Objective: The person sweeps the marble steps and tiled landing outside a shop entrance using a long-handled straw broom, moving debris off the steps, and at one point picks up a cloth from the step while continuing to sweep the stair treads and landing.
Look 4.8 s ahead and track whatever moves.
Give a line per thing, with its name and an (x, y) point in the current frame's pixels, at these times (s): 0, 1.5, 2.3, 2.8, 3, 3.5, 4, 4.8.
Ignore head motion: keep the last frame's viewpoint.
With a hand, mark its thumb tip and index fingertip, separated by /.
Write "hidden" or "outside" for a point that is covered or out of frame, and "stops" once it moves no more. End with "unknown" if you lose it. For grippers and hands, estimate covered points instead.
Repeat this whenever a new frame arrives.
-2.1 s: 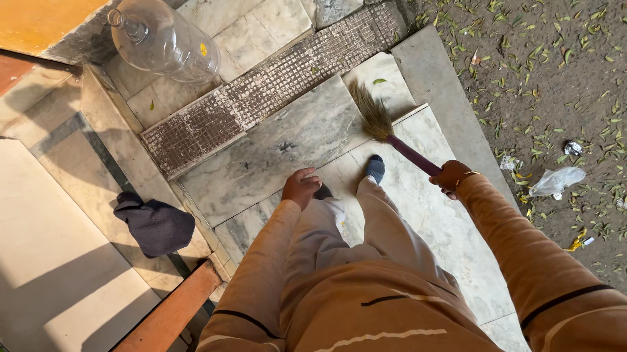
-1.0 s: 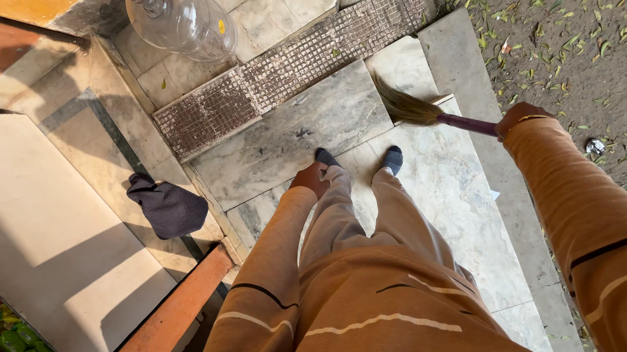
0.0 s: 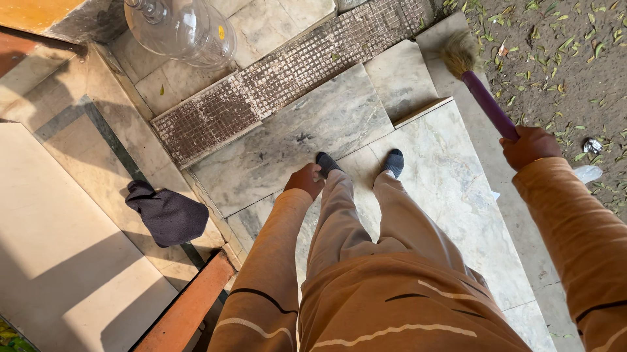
straw broom with purple handle: (472, 83) (456, 80) (530, 47) (415, 79) (439, 84) (453, 54) (239, 168) (194, 172)
left hand: (327, 179)/(321, 164) (353, 195)/(346, 178) (337, 200)/(329, 186) (356, 193)/(351, 178) (346, 191)/(341, 176) (354, 184)/(349, 171) (309, 135)/(316, 125) (281, 204)/(246, 203)
right hand: (493, 134)/(505, 132) (462, 86)/(472, 80) (546, 27)/(541, 21) (464, 69)/(473, 59) (465, 77)/(469, 69) (569, 42)/(603, 21) (396, 137)/(401, 133) (310, 191)/(259, 170)

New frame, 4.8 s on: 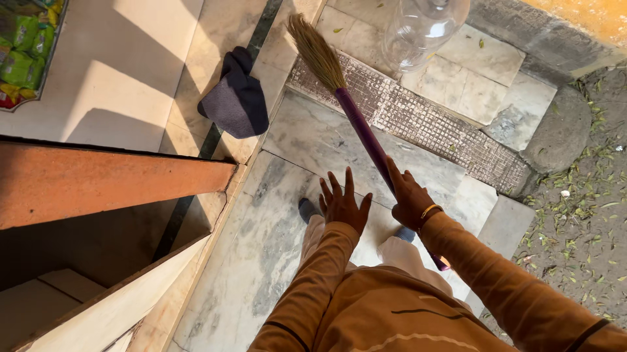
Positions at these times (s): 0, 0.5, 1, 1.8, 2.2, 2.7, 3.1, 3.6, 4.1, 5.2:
straw broom with purple handle: (349, 106) (312, 76) (302, 43) (308, 75) (307, 58) (316, 43) (316, 47) (297, 110) (278, 164) (241, 118)
dark grey cloth: (235, 98) (235, 98) (235, 98) (235, 98) (232, 84) (221, 74) (265, 160) (261, 284) (269, 304) (269, 304)
left hand: (373, 194)/(348, 165) (302, 181)/(282, 152) (286, 140)/(265, 121) (274, 139)/(265, 131) (216, 94)/(217, 90) (214, 91)/(216, 84) (230, 173)/(226, 165) (247, 319)/(250, 314) (274, 274)/(253, 275) (315, 160)/(296, 165)
right hand: (401, 209)/(391, 158) (363, 176)/(349, 130) (348, 125)/(336, 87) (332, 151)/(319, 130) (346, 132)/(328, 112) (364, 110)/(348, 89) (386, 102)/(357, 85) (365, 113)/(338, 111) (333, 161)/(309, 146) (337, 110)/(297, 105)

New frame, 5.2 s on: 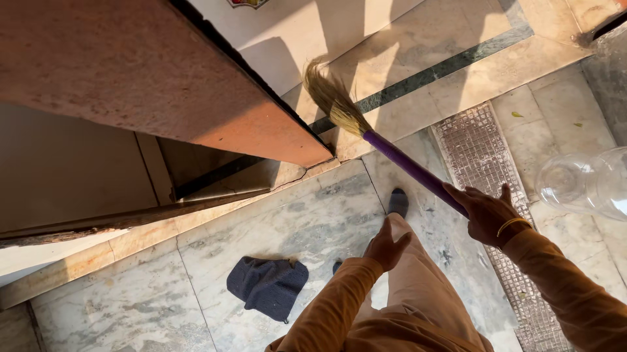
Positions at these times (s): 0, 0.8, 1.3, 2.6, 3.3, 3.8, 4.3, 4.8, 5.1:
straw broom with purple handle: (382, 146) (396, 120) (450, 88) (494, 103) (490, 83) (437, 57) (500, 98) (459, 48) (494, 96)
left hand: (411, 232)/(386, 213) (358, 206)/(345, 197) (415, 159)/(420, 180) (405, 177)/(415, 152) (388, 101)/(392, 71) (369, 110)/(376, 79) (353, 79)/(367, 51) (381, 96)/(396, 71) (372, 92)/(385, 67)
right hand: (474, 214)/(441, 179) (407, 177)/(407, 153) (423, 154)/(430, 149) (444, 186)/(455, 200) (417, 144)/(452, 132) (391, 111)/(414, 82) (435, 123)/(465, 111) (409, 90)/(434, 74) (446, 125)/(472, 114)

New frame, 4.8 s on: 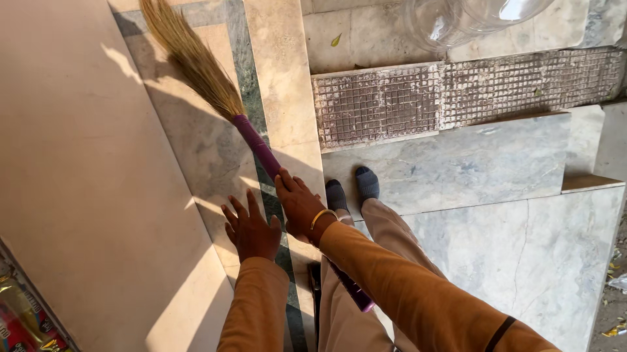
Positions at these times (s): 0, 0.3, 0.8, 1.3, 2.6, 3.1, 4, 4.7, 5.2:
straw broom with purple handle: (249, 133) (325, 102) (377, 86) (235, 50) outside (267, 39) (270, 61) (206, 170) (339, 72)
left hand: (277, 218)/(250, 190) (270, 229)/(241, 202) (319, 198)/(316, 188) (306, 79)/(303, 83) (157, 143)/(170, 142) (221, 121)/(253, 142) (150, 187)/(133, 169) (145, 202)/(121, 152) (150, 205)/(143, 175)
right hand: (290, 218)/(274, 173) (346, 177)/(339, 134) (421, 210)/(421, 149) (416, 213)/(382, 123) (280, 17)/(287, 11) (338, 289)/(369, 248) (283, 167)/(289, 128) (260, 249)/(250, 217) (324, 191)/(351, 154)

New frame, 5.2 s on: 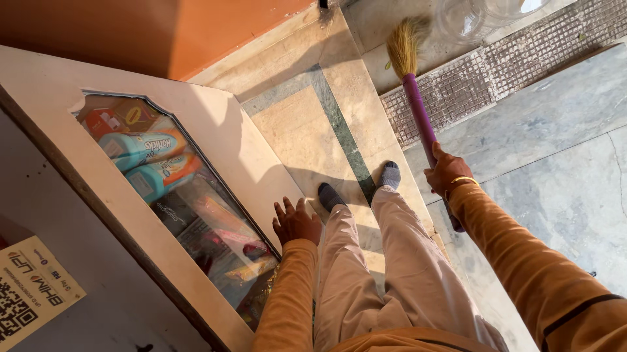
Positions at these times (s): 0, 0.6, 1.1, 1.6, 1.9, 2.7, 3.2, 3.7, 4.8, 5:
straw broom with purple handle: (412, 92) (322, 171) (431, 79) (469, 108) (491, 118) (334, 262) (341, 170) (360, 202) (365, 207) (307, 267)
left hand: (313, 215)/(300, 199) (329, 232)/(319, 222) (373, 200)/(368, 198) (467, 171)/(452, 163) (458, 194)/(444, 188) (359, 115)/(378, 106) (350, 110)/(379, 94) (368, 120)/(391, 105) (358, 103)/(379, 100) (349, 115)/(365, 116)
right hand: (426, 173)/(436, 142) (360, 219)/(354, 192) (422, 144)/(427, 137) (445, 149)/(431, 148) (452, 162)/(447, 155) (279, 227)/(295, 250) (284, 142)/(309, 163) (293, 152)/(313, 184) (280, 171)/(306, 197) (241, 219)/(257, 253)

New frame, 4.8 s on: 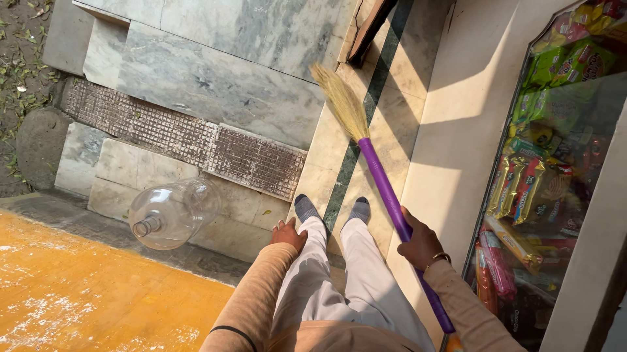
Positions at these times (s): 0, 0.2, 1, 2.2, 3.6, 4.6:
straw broom with purple handle: (371, 156) (460, 149) (337, 169) (295, 155) outside (213, 1)
left hand: (310, 229)/(293, 213) (322, 229)/(312, 213) (315, 243)/(305, 233) (293, 215)/(285, 213) (205, 28)/(207, 33) outside
right hand: (404, 247)/(405, 207) (466, 239)/(484, 200) (384, 223)/(386, 209) (345, 214)/(337, 190) outside outside

